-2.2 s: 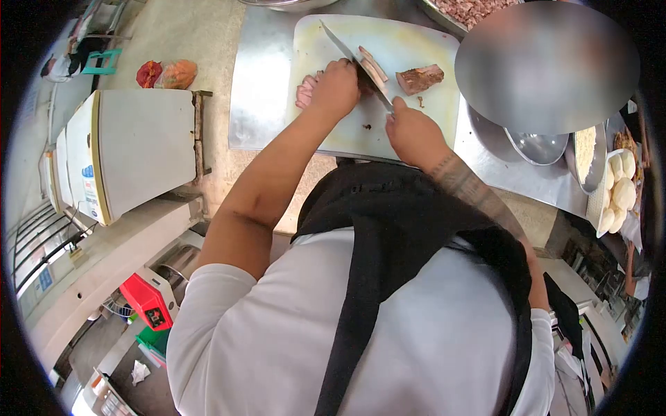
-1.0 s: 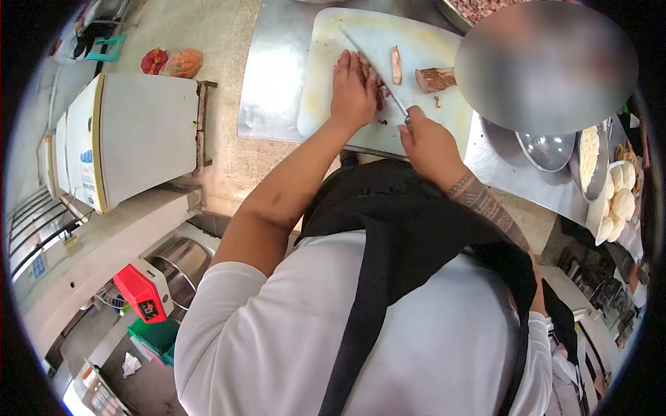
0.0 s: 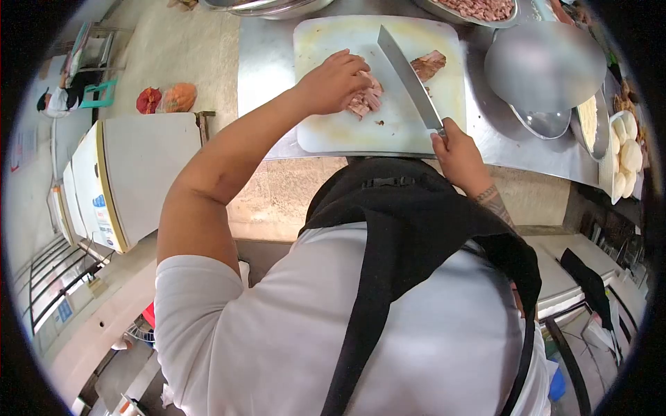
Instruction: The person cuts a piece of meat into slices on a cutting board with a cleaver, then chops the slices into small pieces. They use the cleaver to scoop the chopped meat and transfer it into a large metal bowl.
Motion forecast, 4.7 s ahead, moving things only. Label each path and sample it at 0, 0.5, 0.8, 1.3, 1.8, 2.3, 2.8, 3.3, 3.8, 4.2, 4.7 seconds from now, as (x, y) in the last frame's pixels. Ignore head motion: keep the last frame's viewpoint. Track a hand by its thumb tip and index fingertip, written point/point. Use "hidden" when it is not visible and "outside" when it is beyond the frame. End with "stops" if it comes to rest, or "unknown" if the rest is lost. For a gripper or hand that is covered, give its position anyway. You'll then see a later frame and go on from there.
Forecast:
steel cleaver: (410, 79) (416, 79) (415, 78) (413, 69) (406, 66) (408, 77) (397, 68) (377, 58) (378, 61) (374, 59) (369, 60)
bunch of cut cooked meat: (360, 95) (357, 90) (358, 94) (376, 82) stops
left hand: (358, 96)/(365, 84) (347, 81)/(346, 75) (352, 110)/(374, 78) (399, 97)/(363, 64) (392, 97)/(363, 64) (371, 75)/(369, 65) (370, 78)/(369, 65) (372, 77)/(367, 67) (372, 78)/(362, 68) (367, 84)/(362, 73) (369, 83)/(363, 72)
right hand: (434, 136)/(443, 132) (434, 136)/(443, 133) (435, 135)/(444, 134) (437, 123)/(445, 124) (439, 117)/(448, 114) (447, 130)/(456, 123) (431, 114)/(438, 111) (409, 104)/(418, 100) (413, 111)/(422, 105) (408, 107)/(415, 102) (406, 106)/(413, 98)

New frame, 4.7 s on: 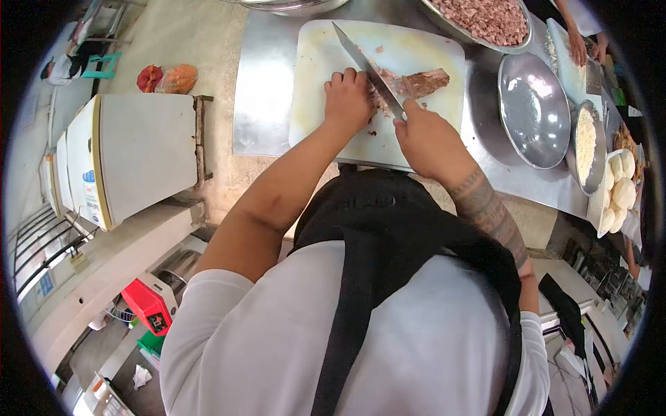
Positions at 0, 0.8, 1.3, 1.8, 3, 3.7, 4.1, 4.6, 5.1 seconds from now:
steel cleaver: (369, 71) (360, 66) (370, 73) (381, 86) (354, 66) (346, 56) (351, 66) (346, 61) (341, 67)
bunch of cut cooked meat: (375, 92) (374, 85) (371, 90) (366, 86) stops
left hand: (367, 93)/(362, 80) (369, 92)/(360, 78) (374, 98)/(358, 76) (364, 90)/(349, 63) (357, 85)/(352, 72) (348, 84)/(346, 71) (348, 83)/(345, 71) (341, 84)/(339, 75) (340, 84)/(337, 75)
right hand: (400, 122)/(408, 115) (389, 120)/(398, 112) (395, 123)/(404, 120) (404, 141)/(415, 139) (384, 116)/(392, 109) (377, 104)/(386, 97) (376, 112)/(388, 108) (372, 111)/(383, 108) (369, 113)/(381, 110)

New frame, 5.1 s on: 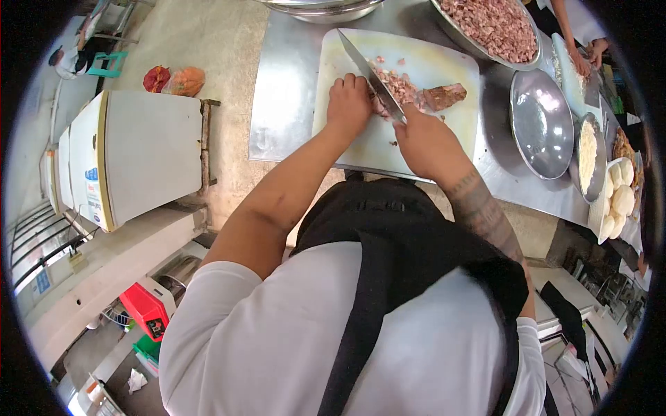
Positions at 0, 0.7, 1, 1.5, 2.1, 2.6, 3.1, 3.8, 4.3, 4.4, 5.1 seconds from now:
steel cleaver: (373, 77) (362, 70) (355, 73) (356, 75) (349, 73) (347, 79) (345, 76) (340, 81) (342, 80) (342, 80) (441, 115)
left hand: (363, 94)/(360, 85) (359, 96)/(357, 88) (359, 100)/(358, 88) (357, 95)/(355, 87) (353, 104)/(354, 93) (346, 106)/(350, 101) (347, 105)/(350, 101) (343, 112)/(345, 112) (342, 113)/(344, 113) (342, 113)/(343, 112) (344, 90)/(336, 72)
right hand: (399, 123)/(408, 121) (386, 119)/(396, 116) (382, 124)/(393, 121) (379, 118)/(390, 115) (372, 121)/(385, 117) (376, 126)/(388, 119) (366, 123)/(379, 119) (363, 128)/(377, 122) (366, 126)/(378, 121) (364, 129)/(376, 125) (451, 174)/(459, 176)

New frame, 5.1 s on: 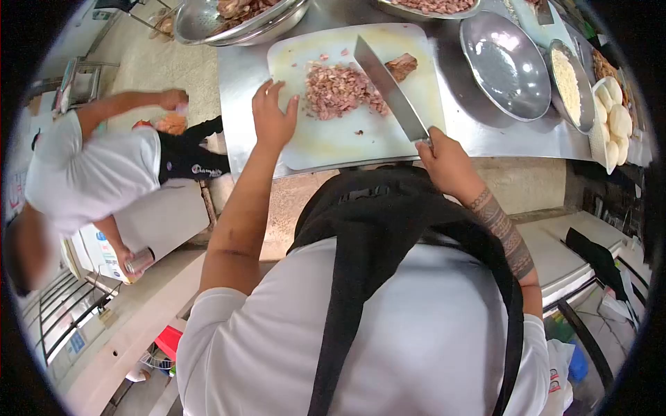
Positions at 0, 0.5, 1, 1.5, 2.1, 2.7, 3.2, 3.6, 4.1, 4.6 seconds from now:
steel cleaver: (391, 89) (411, 80) (380, 81) (339, 83) (447, 3) (461, 133) (446, 138) (453, 151) (457, 160) (443, 132)
bunch of cut cooked meat: (339, 90) (357, 95) (354, 93) (334, 91) outside hidden hidden hidden hidden hidden
left hand: (296, 97)/(284, 84) (373, 84)/(369, 61) (367, 107)/(335, 73) (376, 99)/(340, 74) outside (346, 49)/(347, 36) (347, 98)/(341, 76) (402, 103)/(403, 100) (343, 11)/outside (319, 80)/(318, 67)
right hand: (419, 144)/(430, 144) (441, 127)/(447, 131) (414, 126)/(416, 126) (379, 138)/(379, 135) (469, 47)/(470, 49) (479, 196)/(482, 193) (458, 200)/(462, 197) (453, 212)/(457, 209) (456, 217)/(460, 216) (455, 198)/(458, 194)

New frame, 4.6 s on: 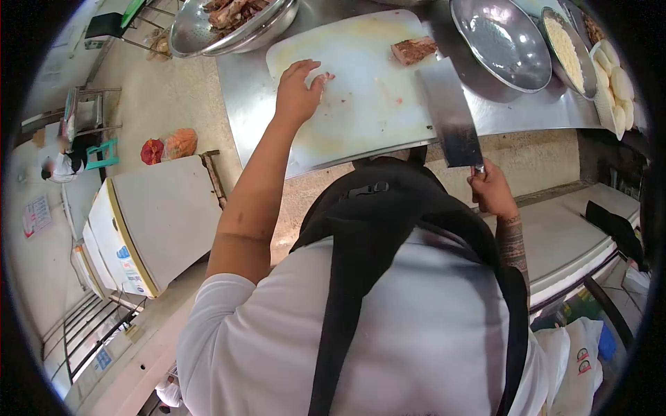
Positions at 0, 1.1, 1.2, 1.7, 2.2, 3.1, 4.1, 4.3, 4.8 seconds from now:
steel cleaver: (451, 112) (326, 86) (333, 64) (513, 78) (493, 99) (478, 105) (480, 114) (478, 112) (487, 106)
left hand: (320, 76)/(317, 63) (327, 71)/(299, 60) (329, 51)/(301, 38) outside (384, 37)/(397, 21) (389, 71)/(389, 69) (418, 8)/(418, 4) (420, 1)/outside (414, 68)/(408, 50)
right hand: (471, 178)/(474, 174) (351, 140)/(355, 137) (362, 126)/(361, 118) (512, 147)/(514, 145) (511, 165)/(512, 157) (493, 171)/(495, 163) (494, 178)/(496, 171) (494, 176)/(496, 169) (504, 170)/(508, 166)

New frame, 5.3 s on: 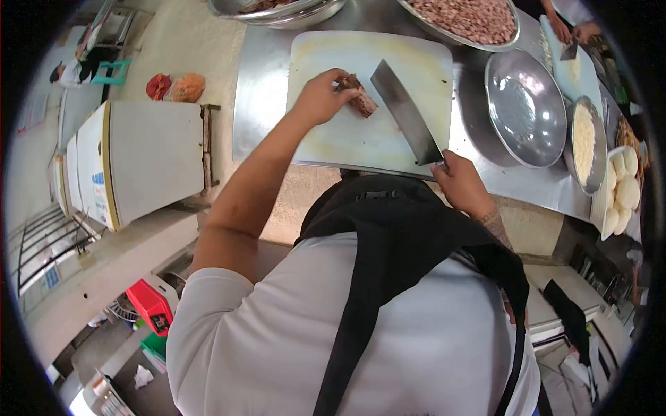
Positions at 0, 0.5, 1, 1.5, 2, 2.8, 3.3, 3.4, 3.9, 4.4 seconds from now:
steel cleaver: (407, 112) (387, 95) (347, 71) (373, 97) (344, 78) (367, 106) (354, 91) (350, 88) (340, 73) (422, 98)
left hand: (356, 97)/(349, 78) (360, 93)/(345, 80) (357, 94)/(344, 83) (353, 94)/(341, 83) (354, 93)/(342, 83) (350, 98)/(333, 88) (350, 95)/(337, 87) (351, 96)/(338, 87) (351, 98)/(338, 87) (352, 107)/(362, 70)
right hand: (434, 166)/(441, 162) (425, 149)/(431, 141) (381, 118)/(383, 111) (415, 153)/(418, 142) (378, 128)/(381, 116) (406, 160)/(411, 151) (389, 140)/(392, 128) (382, 133)/(386, 121) (371, 117)/(377, 106) (436, 151)/(444, 146)

